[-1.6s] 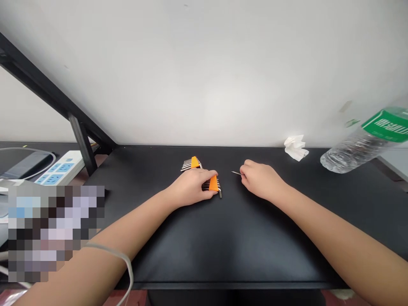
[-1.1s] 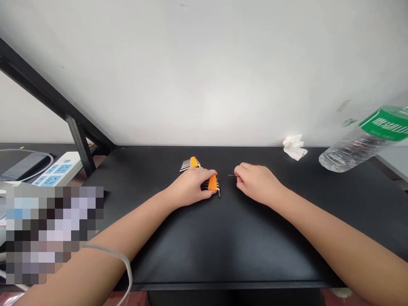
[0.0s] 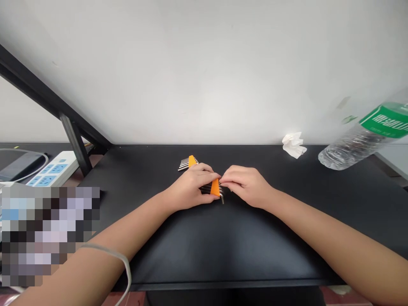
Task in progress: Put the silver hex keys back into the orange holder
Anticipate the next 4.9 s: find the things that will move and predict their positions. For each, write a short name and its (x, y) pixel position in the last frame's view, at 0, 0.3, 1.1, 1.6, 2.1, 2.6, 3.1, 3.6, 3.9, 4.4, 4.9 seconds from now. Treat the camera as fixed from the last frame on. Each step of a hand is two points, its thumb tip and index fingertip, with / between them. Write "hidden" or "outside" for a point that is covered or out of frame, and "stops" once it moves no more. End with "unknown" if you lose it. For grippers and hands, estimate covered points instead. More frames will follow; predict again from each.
orange hex key holder: (215, 188) (218, 190) (213, 179) (215, 182) (218, 188) (227, 171) (233, 162) (235, 158) stops
orange hex key holder: (192, 162) (192, 162) (192, 162) (192, 162) (192, 162) (193, 163) (194, 162) (209, 175) (210, 178) (212, 174) (212, 178)
small silver hex key: hidden hidden (228, 178) (223, 175) (219, 178) hidden hidden hidden hidden hidden hidden
bunch of silver hex keys: (184, 164) (184, 164) (184, 164) (184, 164) (184, 164) (197, 164) (201, 167) (214, 177) (214, 180) (218, 176) (219, 180)
left hand: (217, 195)/(221, 185) (218, 193)/(226, 181) (213, 187)/(216, 170) (214, 190)/(218, 173) (218, 195)/(221, 180) (200, 170)/(200, 157) (198, 170)/(196, 158) (209, 181)/(210, 169) (213, 185)/(212, 170) (212, 183)/(211, 171) (215, 186)/(214, 173)
right hand: (227, 182)/(221, 188) (215, 180)/(221, 190) (238, 182)/(238, 185) (232, 177)/(229, 182) (223, 179)/(223, 182) (229, 168)/(227, 166) (231, 167)/(227, 162) (211, 180)/(211, 180) (214, 179)/(217, 185) (216, 171)/(223, 180) (216, 175)/(223, 189)

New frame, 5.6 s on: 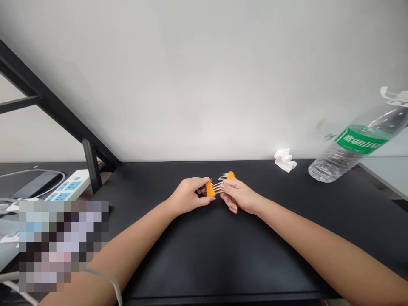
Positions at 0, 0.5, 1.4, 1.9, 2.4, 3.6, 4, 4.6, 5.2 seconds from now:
orange hex key holder: (210, 190) (196, 180) (200, 184) (202, 185) (213, 197) (202, 189) stops
bunch of silver hex keys: (217, 188) (221, 187) (222, 195) (220, 196) hidden (220, 190) (224, 191) (222, 193) (222, 194)
left hand: (213, 197)/(208, 193) (200, 187)/(195, 186) (203, 191)/(198, 187) (204, 192)/(205, 180) (216, 207)/(217, 193) (204, 196)/(205, 186) stops
right hand: (220, 185)/(225, 195) (227, 176)/(232, 189) (232, 185)/(234, 187) (230, 196)/(229, 194) (220, 196)/(214, 191) (226, 192)/(229, 197) (233, 192)/(241, 199) (232, 197)/(231, 200) (232, 198)/(229, 199)

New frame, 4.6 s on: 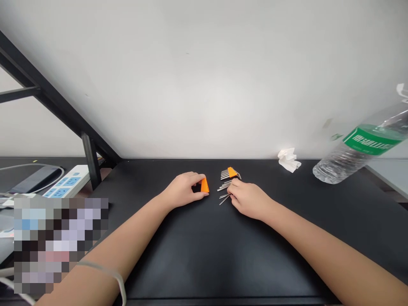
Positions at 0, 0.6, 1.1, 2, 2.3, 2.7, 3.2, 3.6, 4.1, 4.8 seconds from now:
orange hex key holder: (205, 185) (203, 185) (206, 187) (206, 190) (209, 192) (207, 193) (207, 194) (209, 196) (209, 189) (208, 189)
large silver hex key: hidden hidden (226, 188) (220, 192) (219, 197) (218, 196) (219, 196) (217, 199) (216, 196) (214, 196)
left hand: (207, 193)/(207, 182) (204, 193)/(206, 182) (209, 195)/(207, 185) (210, 198)/(204, 189) (211, 201)/(206, 192) (210, 200)/(205, 192) (210, 202)/(204, 195) (212, 203)/(207, 196) (212, 198)/(214, 186) (212, 198)/(210, 191)
right hand: (234, 196)/(233, 199) (235, 197)/(231, 198) (237, 187)/(236, 189) (231, 189)/(227, 195) (228, 193)/(226, 199) (232, 192)/(228, 198) (233, 192)/(228, 198) (225, 198)/(221, 203) (237, 184)/(232, 186) (239, 193)/(240, 194)

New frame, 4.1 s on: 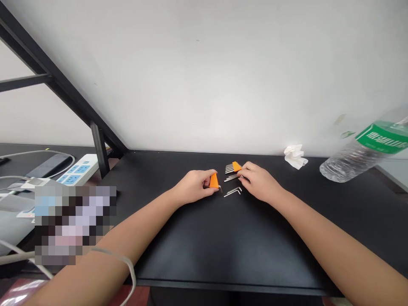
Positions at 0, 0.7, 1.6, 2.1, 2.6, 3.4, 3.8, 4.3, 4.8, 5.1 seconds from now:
silver hex key: (231, 178) (232, 184) (224, 184) hidden hidden hidden hidden hidden hidden hidden
silver hex key: hidden hidden hidden hidden (233, 176) (230, 175) (236, 180) (225, 184) stops
left hand: (216, 190)/(219, 178) (216, 190)/(215, 183) (217, 191)/(212, 185) (219, 192)/(215, 185) (217, 190)/(212, 183) (216, 190)/(213, 184) (217, 190)/(213, 183) (218, 191)/(214, 184) stops
right hand: (241, 177)/(237, 179) (244, 187)/(244, 188) (239, 185)/(232, 190) (235, 183)/(230, 181) (242, 176)/(240, 180) (241, 177)/(235, 177) (244, 181)/(245, 187) (234, 186)/(234, 190) (233, 184)/(230, 189) (235, 184)/(230, 190)

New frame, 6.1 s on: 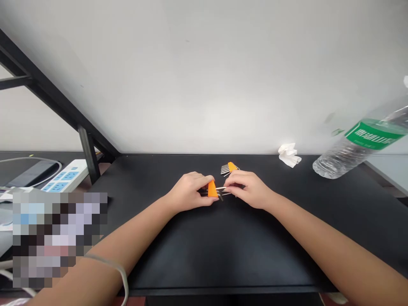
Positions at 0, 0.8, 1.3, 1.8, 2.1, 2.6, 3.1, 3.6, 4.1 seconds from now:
silver hex key: hidden (228, 173) (228, 179) (220, 183) (219, 184) (219, 182) (220, 185) hidden hidden
left hand: (217, 197)/(212, 188) (216, 195)/(213, 183) (214, 194)/(212, 183) (215, 194)/(212, 182) (215, 194)/(212, 184) (214, 193)/(213, 182) (218, 195)/(220, 184) (216, 191)/(223, 170) (214, 190)/(218, 169)
right hand: (226, 188)/(226, 192) (237, 173)/(229, 170) (239, 183)/(237, 185) (231, 181)/(226, 188) (234, 183)/(227, 191) (230, 181)/(223, 184) (225, 186)/(219, 192) (222, 183)/(220, 186) (229, 185)/(225, 189)

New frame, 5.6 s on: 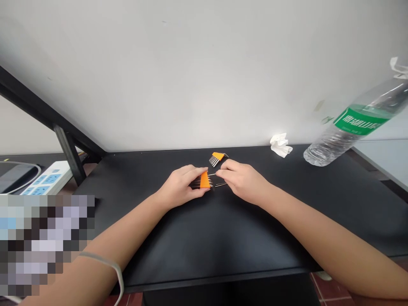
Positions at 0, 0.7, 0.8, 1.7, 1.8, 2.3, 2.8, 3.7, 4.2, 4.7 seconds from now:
thin silver hex key: hidden hidden hidden hidden hidden (221, 183) (214, 175) (212, 177) hidden hidden
thin silver hex key: hidden hidden hidden hidden hidden (221, 186) (221, 186) (223, 184) (223, 183) (214, 173)
right hand: (227, 175)/(220, 182) (216, 175)/(213, 175) (215, 176)/(212, 176) (217, 176)/(215, 181) (224, 181)/(223, 186) (231, 188)/(232, 192) (224, 174)/(220, 181) (212, 178)/(212, 179) (232, 185)/(232, 187) (224, 175)/(224, 180)

